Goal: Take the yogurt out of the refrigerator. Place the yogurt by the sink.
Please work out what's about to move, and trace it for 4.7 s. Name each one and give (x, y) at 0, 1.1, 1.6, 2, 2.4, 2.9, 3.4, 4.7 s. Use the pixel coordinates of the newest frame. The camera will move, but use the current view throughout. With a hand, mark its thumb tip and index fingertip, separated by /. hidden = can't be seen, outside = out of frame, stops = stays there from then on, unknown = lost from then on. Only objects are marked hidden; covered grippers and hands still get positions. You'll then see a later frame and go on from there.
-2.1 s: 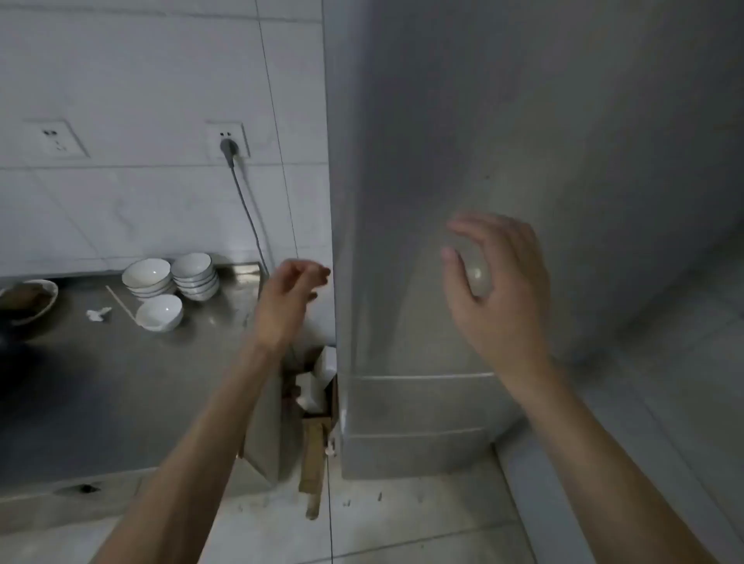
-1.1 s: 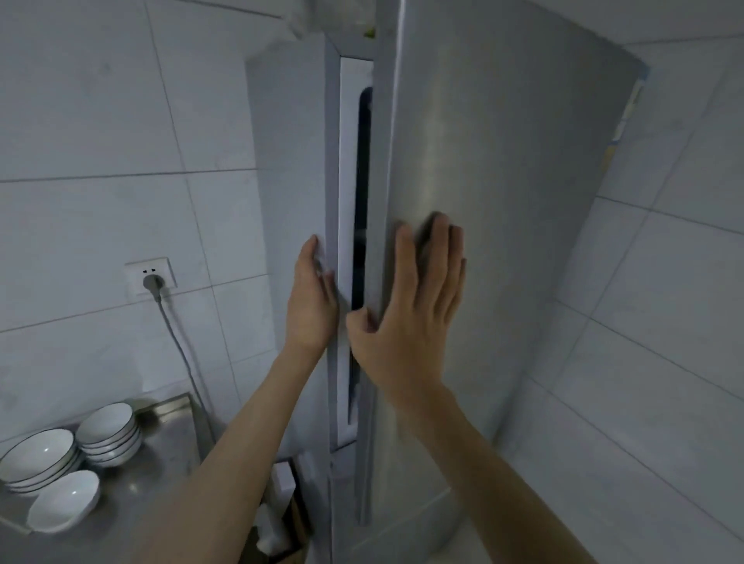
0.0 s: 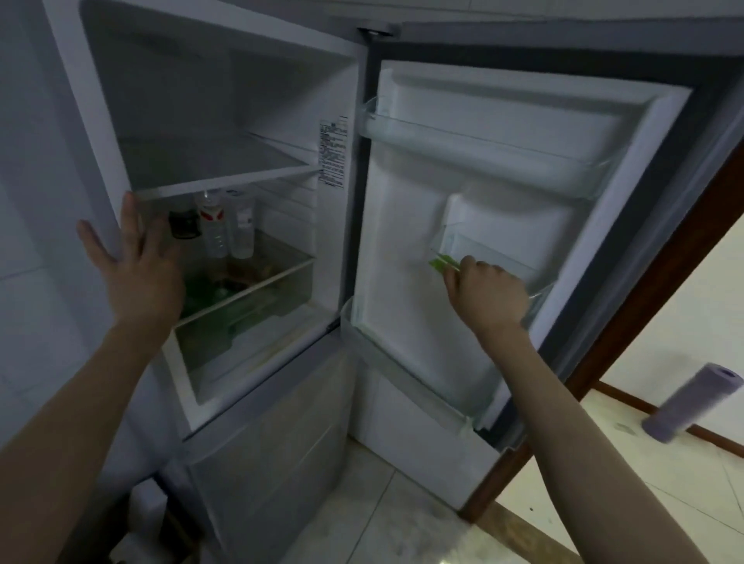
silver upper refrigerator door: (500, 233) (495, 206) (492, 213) (487, 205) (491, 194) (488, 202) (408, 284) hidden
white yogurt cup with cartoon lid: (241, 223) (256, 228) (268, 222) (282, 229) (283, 231) (286, 236) (203, 374) hidden
left hand: (156, 276)/(156, 243) (272, 222)/(253, 202) (279, 225)/(253, 204) (299, 227)/(255, 197) (304, 234)/(258, 230) (309, 246)/(284, 238) (256, 394)/(204, 369) unknown
right hand: (453, 266)/(474, 287) (471, 243)/(469, 263) (474, 242)/(474, 260) (476, 239)/(475, 259) (472, 238)/(471, 260) (472, 241)/(479, 257) (357, 486)/(369, 493) unknown

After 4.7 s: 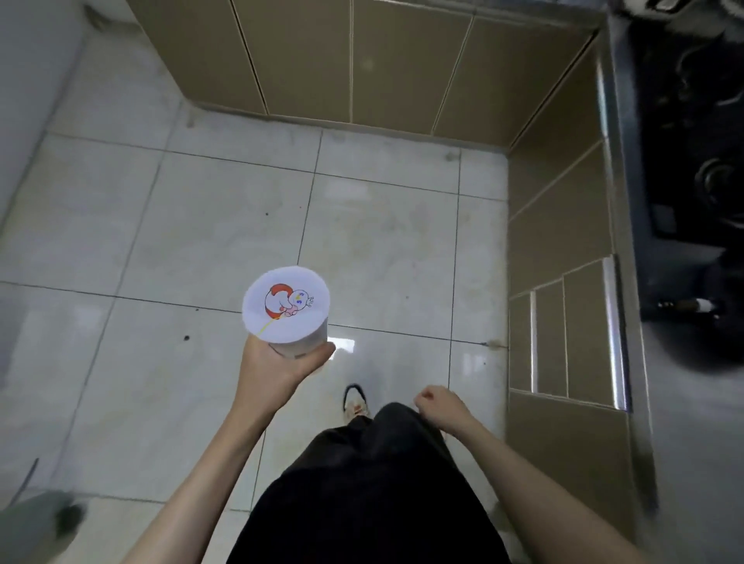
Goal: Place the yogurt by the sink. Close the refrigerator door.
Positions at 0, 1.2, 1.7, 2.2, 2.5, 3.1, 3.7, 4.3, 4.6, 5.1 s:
white yogurt cup with cartoon lid: (288, 314) outside outside outside outside outside hidden hidden hidden hidden
left hand: (328, 345)/(310, 319) outside outside outside outside outside outside (280, 65)/(274, 55) (333, 161)/(329, 159) (427, 370)/(425, 366)
right hand: (421, 400)/(420, 410) (228, 26)/(227, 31) outside outside outside outside (112, 38)/(103, 38) (214, 161)/(212, 160) (203, 222)/(200, 216) (266, 400)/(261, 388)

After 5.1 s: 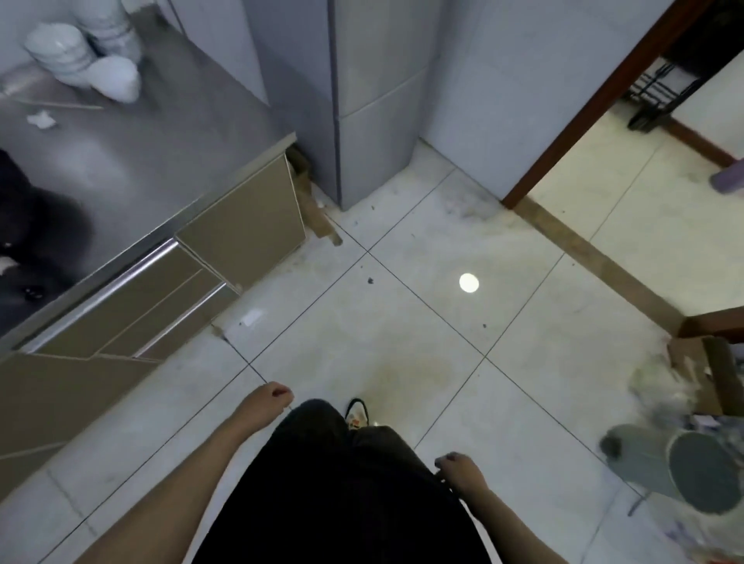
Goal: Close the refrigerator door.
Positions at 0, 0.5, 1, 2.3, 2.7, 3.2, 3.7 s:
left hand: (293, 399)/(292, 401) (287, 264)/(287, 264) (416, 39)/(411, 49) outside outside outside outside
right hand: (441, 477)/(439, 492) (450, 242)/(446, 249) (498, 141)/(495, 143) outside outside outside outside

